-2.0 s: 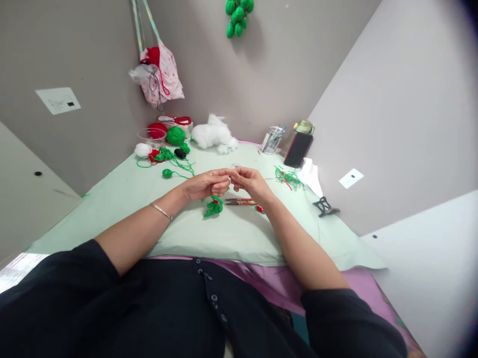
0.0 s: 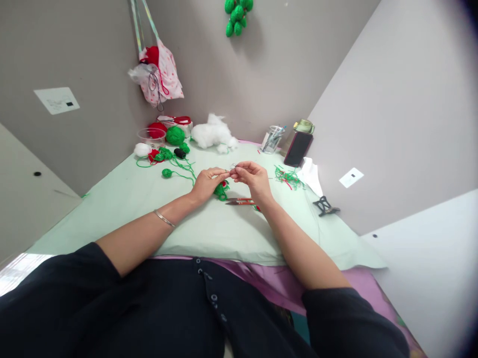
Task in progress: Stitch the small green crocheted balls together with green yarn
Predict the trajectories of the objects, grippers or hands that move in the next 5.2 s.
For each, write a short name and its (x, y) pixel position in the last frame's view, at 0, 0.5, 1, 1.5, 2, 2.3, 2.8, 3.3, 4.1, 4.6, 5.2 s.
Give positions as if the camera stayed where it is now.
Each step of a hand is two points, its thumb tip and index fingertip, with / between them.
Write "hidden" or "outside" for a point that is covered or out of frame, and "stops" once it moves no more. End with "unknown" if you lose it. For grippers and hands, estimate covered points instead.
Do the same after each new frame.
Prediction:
left hand: (231, 175)/(233, 178) (228, 173)/(234, 175) (226, 175)/(232, 177) (226, 174)/(231, 176) (226, 174)/(230, 177) (225, 175)/(229, 180) (225, 175)/(229, 180) (226, 175)/(231, 178) (224, 179)/(232, 179) (221, 184)/(229, 181) (228, 178)/(231, 183)
right hand: (235, 168)/(237, 168) (230, 171)/(229, 177) (230, 174)/(229, 179) stops

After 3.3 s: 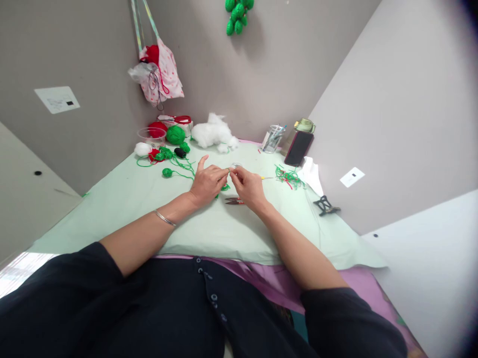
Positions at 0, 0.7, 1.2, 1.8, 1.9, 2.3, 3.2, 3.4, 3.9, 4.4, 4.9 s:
left hand: (226, 175)/(231, 177) (225, 179)/(232, 178) (221, 183)/(229, 180) (229, 177)/(231, 183) (228, 175)/(229, 183) (227, 173)/(230, 179) (225, 174)/(230, 176) (226, 175)/(230, 177) (223, 180)/(233, 176) (226, 178)/(232, 178) (225, 174)/(231, 176)

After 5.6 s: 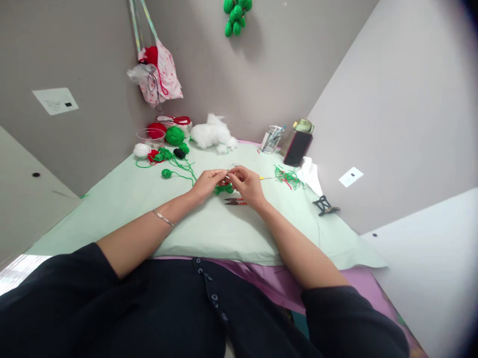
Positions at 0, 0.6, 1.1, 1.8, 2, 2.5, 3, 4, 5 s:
left hand: (231, 171)/(233, 180) (226, 173)/(231, 174) (227, 174)/(233, 178) (223, 177)/(233, 175) (222, 177)/(232, 174) (222, 179)/(232, 177) (221, 177)/(230, 179) (227, 172)/(225, 173) (226, 173)/(223, 174)

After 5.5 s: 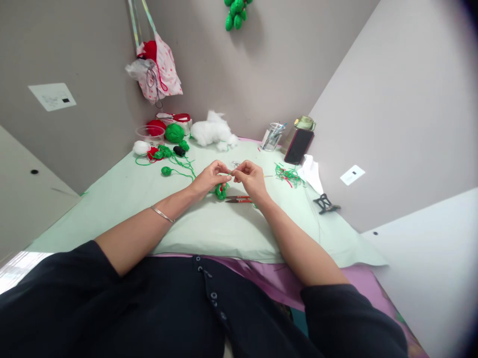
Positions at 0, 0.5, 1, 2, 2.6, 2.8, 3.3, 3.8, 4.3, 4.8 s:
left hand: (232, 178)/(226, 173) (229, 169)/(229, 175) (226, 171)/(230, 175) (228, 175)/(232, 182) (223, 177)/(232, 172) (223, 177)/(232, 172) (223, 178)/(232, 173) (224, 177)/(232, 176) (224, 170)/(224, 172) (226, 170)/(223, 172)
right hand: (233, 172)/(239, 174) (228, 174)/(232, 178) (231, 167)/(231, 174) (229, 170)/(231, 179) (228, 172)/(231, 179) (229, 172)/(231, 178) (229, 174)/(231, 179) (228, 174)/(230, 179) (228, 171)/(229, 177) (226, 173)/(226, 178)

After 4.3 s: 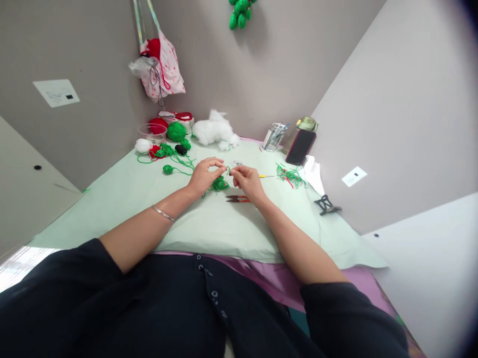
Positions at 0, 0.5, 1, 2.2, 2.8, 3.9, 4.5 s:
right hand: (230, 171)/(230, 177) (228, 173)/(228, 178) (230, 172)/(229, 175) (238, 163)/(239, 166) (230, 173)/(226, 174) (231, 173)/(229, 177) (230, 176)/(230, 178)

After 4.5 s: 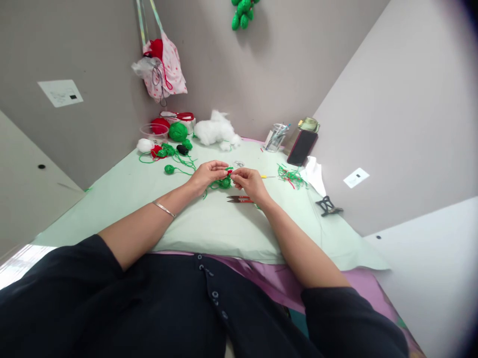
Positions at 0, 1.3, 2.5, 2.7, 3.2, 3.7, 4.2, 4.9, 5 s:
green and red crocheted ball cluster: (224, 180) (241, 180) (221, 186) (221, 184) (222, 183) (224, 185) stops
red-handled thread snips: (240, 199) (240, 199) (240, 199) (244, 200) (251, 173) (240, 179) (242, 177) (247, 168) (247, 167)
right hand: (231, 177)/(231, 178) (244, 165)/(247, 168) (242, 189)/(244, 189) (243, 203)/(242, 199) (248, 167)/(249, 174) (236, 175)/(237, 186) (235, 172)/(238, 181) (238, 169)/(240, 173) (238, 169)/(241, 173)

